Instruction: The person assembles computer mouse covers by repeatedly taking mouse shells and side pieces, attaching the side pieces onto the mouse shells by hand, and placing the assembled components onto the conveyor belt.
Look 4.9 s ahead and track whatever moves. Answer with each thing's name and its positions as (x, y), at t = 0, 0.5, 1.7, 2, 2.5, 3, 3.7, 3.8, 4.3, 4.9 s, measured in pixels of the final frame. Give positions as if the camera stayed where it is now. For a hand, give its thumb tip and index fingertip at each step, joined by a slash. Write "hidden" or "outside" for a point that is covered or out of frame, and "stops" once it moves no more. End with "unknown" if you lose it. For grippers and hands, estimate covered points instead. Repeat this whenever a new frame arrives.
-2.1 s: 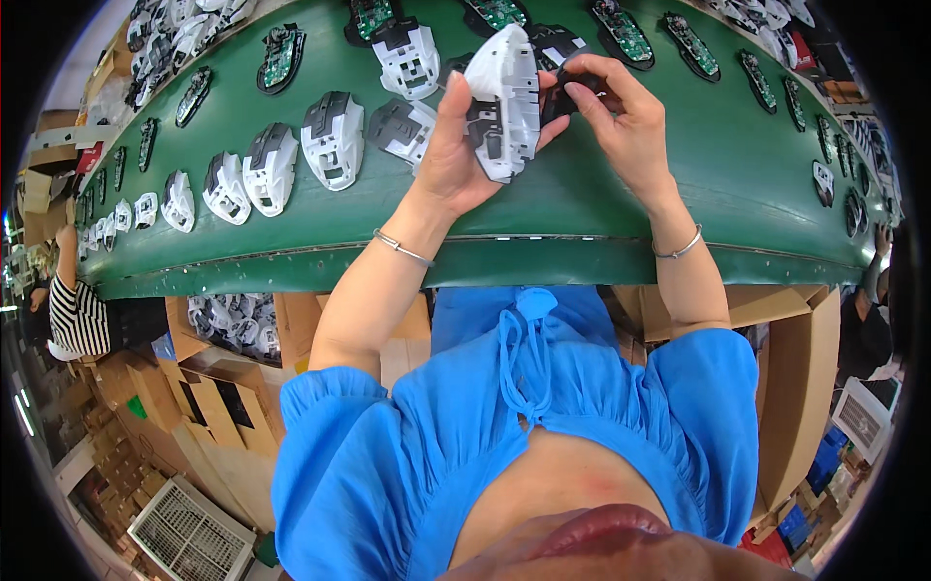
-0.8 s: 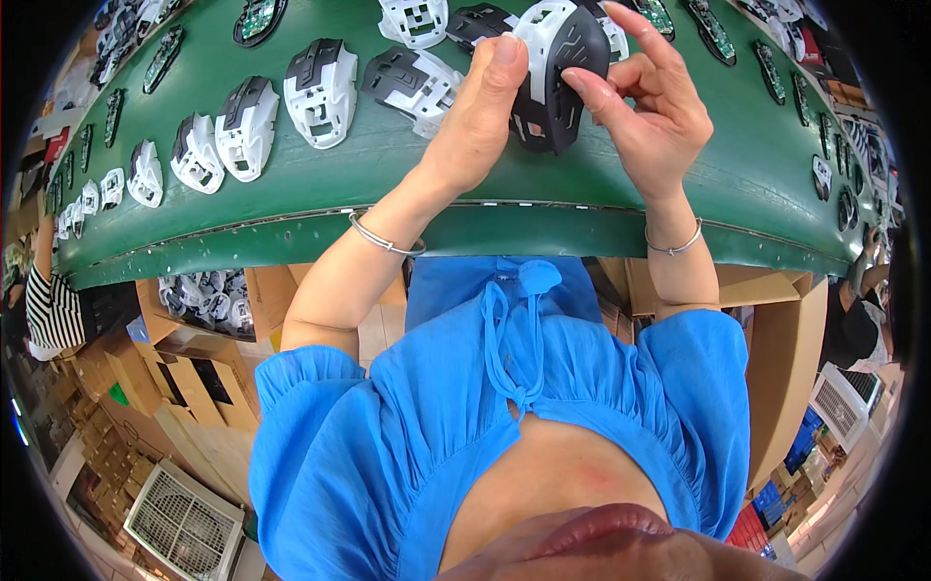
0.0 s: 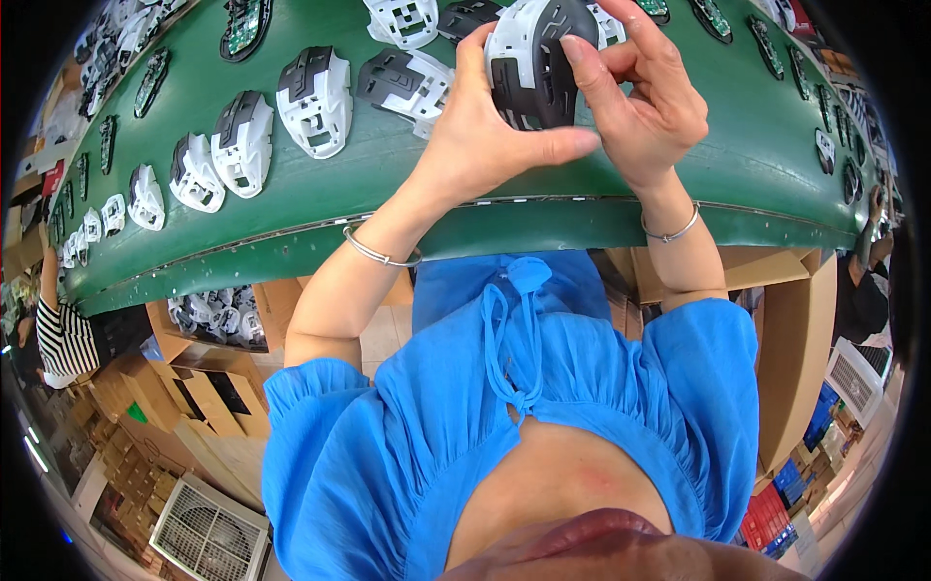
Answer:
white and black mouse shell: (535, 61) (521, 53) (494, 39) (480, 45) (499, 60) (510, 49) (519, 92) (523, 105) (577, 144) (587, 122)
black side piece: (563, 58) (547, 49) (523, 45) (504, 74) (521, 89) (528, 71) (524, 115) (532, 124) (582, 164) (591, 136)
left hand: (582, 139)/(506, 40) (563, 102)/(517, 13) (524, 111)/outside (496, 105)/(452, 0) (519, 126)/(471, 26) (519, 122)/(471, 20) (494, 150)/(476, 60) (500, 151)/(490, 84) (529, 179)/(525, 113) (539, 144)/(538, 95)
right hand: (580, 40)/outside (562, 59)/outside (529, 69)/(529, 1) (519, 85)/(511, 37) (522, 109)/(493, 26) (528, 33)/(500, 5) (536, 123)/(511, 22) (558, 139)/(538, 51) (592, 180)/(573, 125) (596, 144)/(570, 111)

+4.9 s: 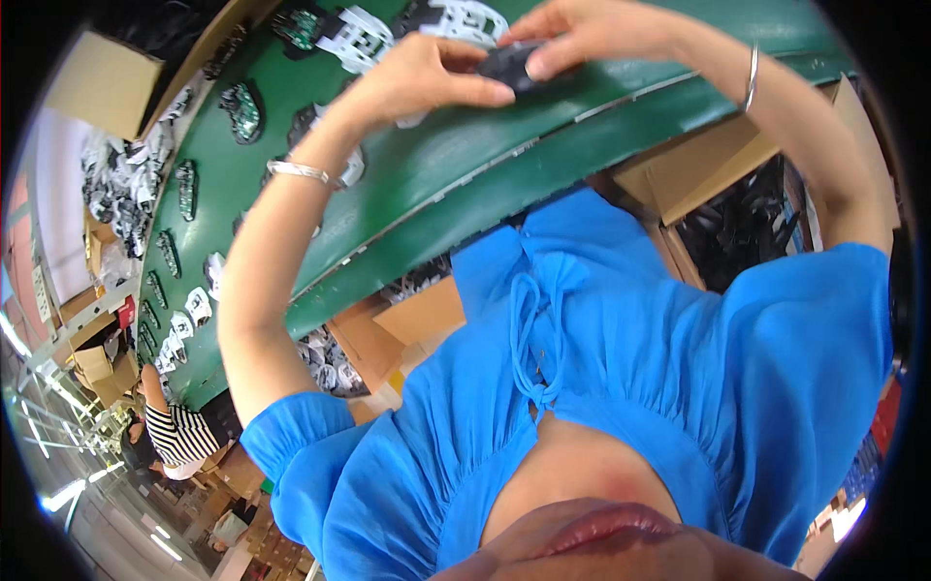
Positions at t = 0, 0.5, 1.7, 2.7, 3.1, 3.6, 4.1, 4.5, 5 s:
white and black mouse shell: (512, 65) outside outside stops
black side piece: (518, 74) outside stops
white and black mouse shell: outside outside outside (359, 87) (338, 109) (352, 102) (360, 111) (381, 114) (371, 96)
black side piece: hidden hidden hidden (431, 80) (422, 39) (343, 97) (356, 95) (363, 108) (349, 86)
white and black mouse shell: (354, 38) (354, 38) (223, 135) (234, 137) stops
white and black mouse shell: (454, 20) (479, 22) hidden (266, 186) stops
white and black mouse shell: (337, 108) (337, 108) (200, 222) (216, 207) stops
left hand: (502, 103)/(489, 67) (517, 67)/outside (273, 136)/(234, 138) (373, 113)/(320, 93) (290, 113)/(306, 95) (277, 122)/(315, 91) (301, 120)/(325, 99) (335, 119)/(343, 98) (387, 145)/(334, 114)
right hand: (543, 78)/(516, 66) outside outside (445, 57)/(413, 44) (451, 40)/(455, 23) (353, 104)/(367, 95) (361, 98)/(351, 82) (353, 117)/(344, 101) (349, 106)/(331, 81)

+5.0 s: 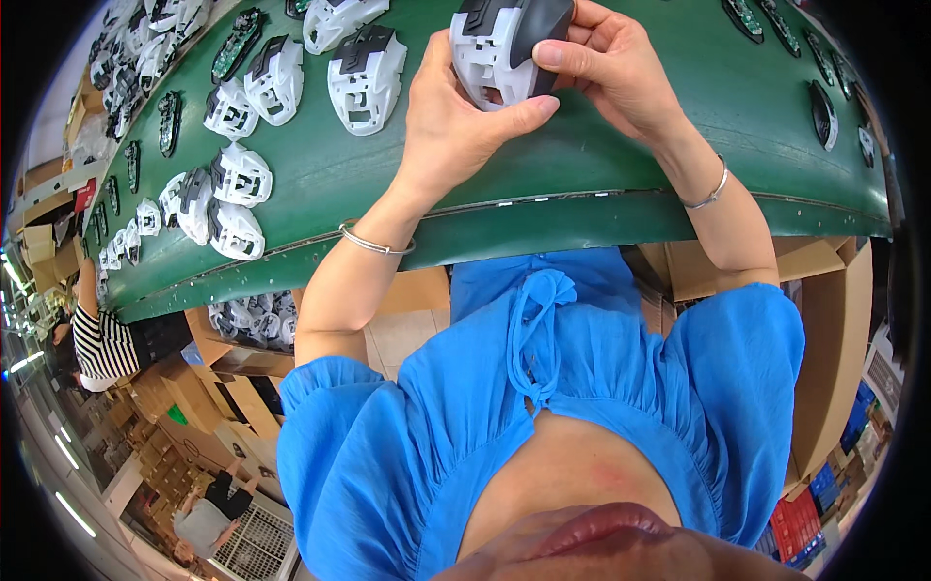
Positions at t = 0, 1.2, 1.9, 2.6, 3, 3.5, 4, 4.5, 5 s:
white and black mouse shell: (502, 49) (502, 93) (506, 100) (429, 73) (418, 58) (358, 57) (411, 68) (408, 69) (431, 77)
black side piece: (543, 32) (533, 146) (553, 132) hidden hidden hidden hidden hidden hidden
black side piece: hidden hidden hidden hidden hidden outside (473, 11) outside (437, 78)
left hand: (553, 106)/(494, 45) (517, 170)/(465, 54) (528, 160)/(484, 72) (405, 54)/(457, 49) (397, 48)/(452, 43) (329, 62)/(387, 8) (415, 62)/(447, 31) (352, 50)/(442, 40) (355, 54)/(453, 37)
right hand: (538, 49)/(520, 15) (541, 138)/(515, 4) (546, 143)/(500, 31) (472, 117)/(413, 85) unknown

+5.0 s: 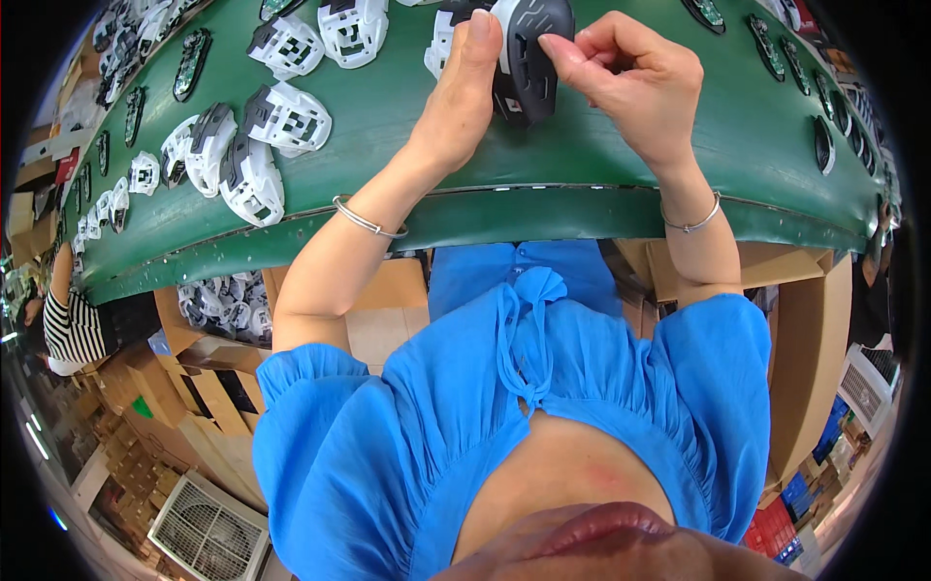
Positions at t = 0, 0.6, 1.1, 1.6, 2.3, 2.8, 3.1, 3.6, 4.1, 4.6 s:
white and black mouse shell: (519, 55) (524, 43) (521, 36) (513, 53) (563, 139) (556, 144) (547, 142) (575, 131) (781, 80) (793, 114)
black side piece: (540, 55) (540, 43) (544, 57) (529, 82) (557, 158) (553, 164) (547, 162) (566, 140) (776, 81) (787, 115)
white and black mouse shell: (447, 41) (447, 41) (447, 41) (447, 41) (447, 41) (447, 41) (447, 41) (447, 41) (424, 46) (401, 53)
left hand: (462, 15)/(535, 27) (554, 107)/(525, 41) (538, 98)/(489, 2) (518, 115)/(484, 24) (543, 176)/(539, 112) (511, 173)/(507, 105) (507, 173)/(519, 111) (508, 116)/(512, 87) (534, 45)/outside (422, 88)/(456, 43)
right hand: (560, 38)/(584, 59) (551, 42)/(586, 70) (549, 67)/outside (545, 94)/(521, 7) (584, 169)/(568, 133) (569, 169)/(567, 105) (575, 183)/(570, 129) (587, 145)/(570, 95) (755, 67)/(776, 49) unknown

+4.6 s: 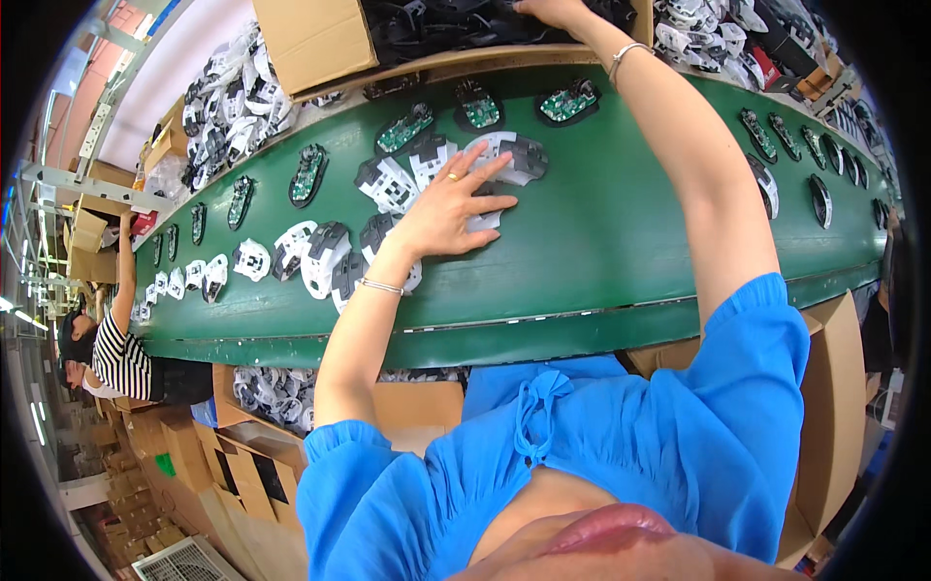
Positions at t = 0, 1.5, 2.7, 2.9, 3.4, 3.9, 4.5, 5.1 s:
white and black mouse shell: (508, 157) (556, 200) (532, 203) (535, 207) (537, 206) (537, 217) stops
black side piece: hidden (620, 148) (554, 198) (549, 203) (551, 207) (555, 239) (548, 243) (544, 232)
white and black mouse shell: (477, 208) (457, 216) (457, 216) (457, 216) (457, 216) (457, 216) (457, 216) hidden
left hand: (491, 234)/(513, 200) (584, 222)/(521, 190) (517, 182)/(534, 168) (521, 182)/(538, 170) (554, 254)/(537, 185) (553, 266)/(520, 184) (543, 270)/(512, 191) (527, 271)/(504, 208)
right hand: (517, 5)/outside (633, 149)/(627, 119) (555, 206)/(559, 194) (551, 206)/(569, 214) (546, 215)/(556, 143) (552, 247)/(550, 149) (541, 252)/(538, 166) (555, 207)/(549, 169)

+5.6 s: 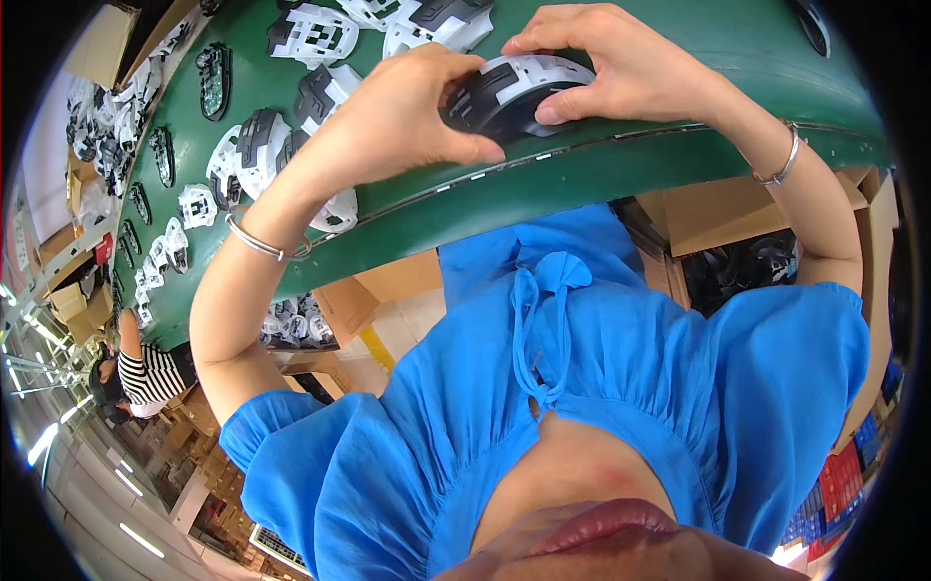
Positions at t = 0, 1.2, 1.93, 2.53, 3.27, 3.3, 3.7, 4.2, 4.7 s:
white and black mouse shell: (516, 94) (382, 48) (407, 50) (346, 45) (340, 62) (341, 63) (352, 79) (353, 53) (330, 75)
black side piece: hidden hidden hidden outside (361, 35) (361, 36) (390, 67) (383, 26) (351, 31)
left hand: (487, 149)/(477, 67) (314, 36)/(370, 11) (356, 29)/(409, 6) (274, 51)/(321, 5) (293, 56)/(320, 17) (293, 57)/(322, 17) (415, 95)/(324, 37) (422, 88)/(334, 12) (386, 105)/(312, 36)
right hand: (550, 115)/(520, 48) outside unknown

